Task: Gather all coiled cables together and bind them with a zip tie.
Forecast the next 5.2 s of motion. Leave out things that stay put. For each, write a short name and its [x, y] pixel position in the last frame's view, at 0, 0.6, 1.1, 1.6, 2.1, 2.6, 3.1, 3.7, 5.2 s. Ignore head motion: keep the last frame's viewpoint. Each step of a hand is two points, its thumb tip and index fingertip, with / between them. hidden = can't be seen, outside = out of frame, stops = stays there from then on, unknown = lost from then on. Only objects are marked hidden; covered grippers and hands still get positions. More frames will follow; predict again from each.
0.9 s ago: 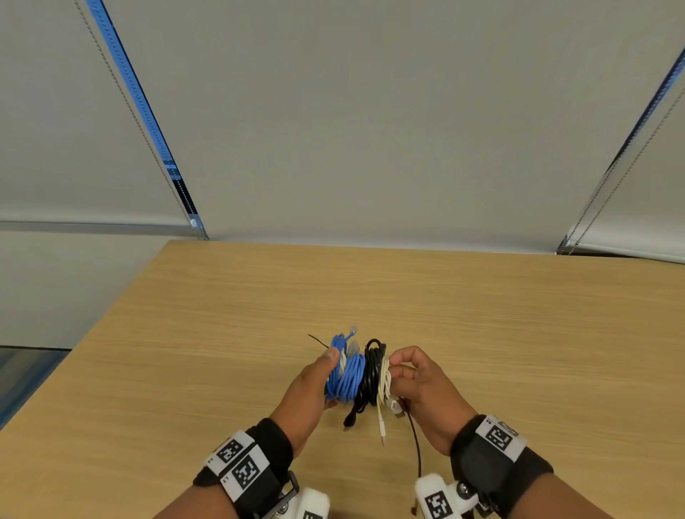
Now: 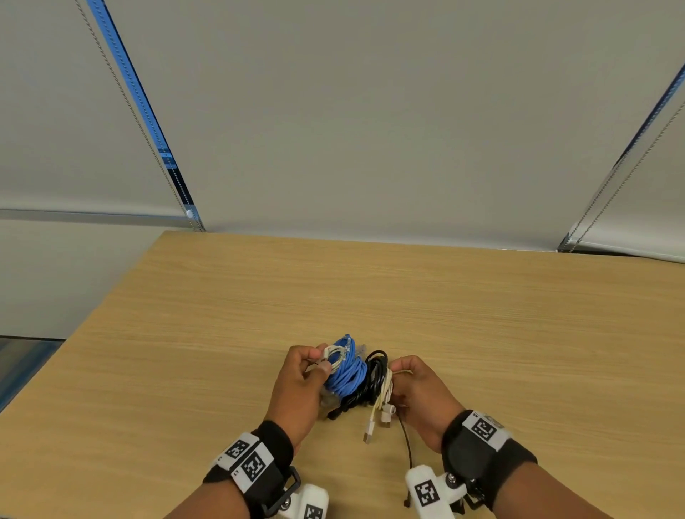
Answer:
bundle of coiled blue, black and white cables: [359, 378] [357, 392] [354, 389] [354, 389] [351, 397] [351, 398] [351, 398] [353, 399] [358, 341]
black zip tie: [404, 430] [412, 452] [405, 404] [388, 376] [350, 342] [352, 343] [353, 344] [355, 346] [343, 316]
left hand: [323, 364]/[324, 358] [312, 369]/[321, 364] [298, 361]/[307, 357] [324, 354]/[332, 343] [339, 352]/[349, 344] [340, 353]/[348, 344] [342, 352]/[350, 346] [345, 353]/[352, 347] [343, 320]/[342, 320]
right hand: [391, 389]/[385, 373] [380, 423]/[373, 360] [408, 399]/[395, 372] [386, 367]/[385, 375] [363, 343]/[355, 333] [359, 349]/[358, 346] [358, 349]/[357, 345] [355, 352]/[356, 350] [357, 277]/[367, 309]

